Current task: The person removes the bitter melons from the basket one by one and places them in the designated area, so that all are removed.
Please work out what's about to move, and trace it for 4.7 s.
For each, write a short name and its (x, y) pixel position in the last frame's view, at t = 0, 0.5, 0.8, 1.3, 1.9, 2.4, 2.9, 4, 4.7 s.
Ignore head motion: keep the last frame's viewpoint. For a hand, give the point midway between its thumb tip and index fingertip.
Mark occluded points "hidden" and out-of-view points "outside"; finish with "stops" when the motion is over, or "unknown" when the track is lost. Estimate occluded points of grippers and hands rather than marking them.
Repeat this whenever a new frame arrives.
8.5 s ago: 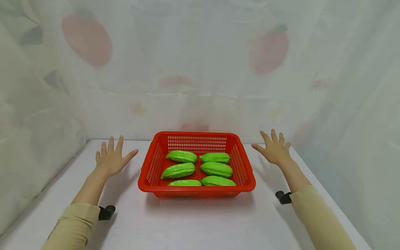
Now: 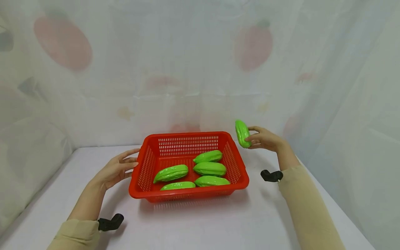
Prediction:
green bitter melon: (242, 133) (248, 147) (250, 152) (252, 156) (253, 160) stops
right hand: (242, 135) (247, 148) (249, 153) (250, 157) (253, 160) (252, 161) (252, 161) (256, 154) (251, 136)

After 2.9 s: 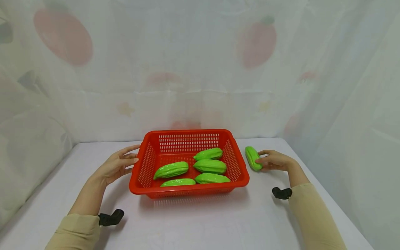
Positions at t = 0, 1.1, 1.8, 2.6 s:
right hand: (253, 159) (256, 153) (251, 135) (225, 119)

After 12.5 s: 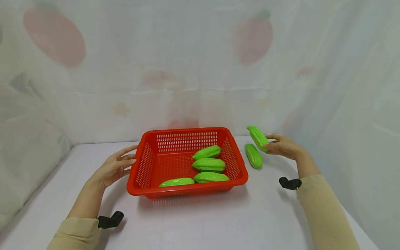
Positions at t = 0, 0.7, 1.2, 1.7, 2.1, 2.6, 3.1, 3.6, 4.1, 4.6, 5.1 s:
green bitter melon: (259, 138) (265, 148) (267, 151) (267, 153) stops
right hand: (260, 142) (267, 152) (268, 155) (268, 156) (268, 156) (267, 161) (268, 161) (273, 152) (267, 137) (249, 131) (231, 135)

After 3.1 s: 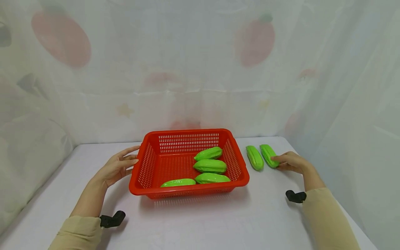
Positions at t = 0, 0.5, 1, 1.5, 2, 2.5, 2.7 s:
right hand: (269, 162) (274, 154) (269, 139) (251, 133) (232, 136) (214, 145) unknown

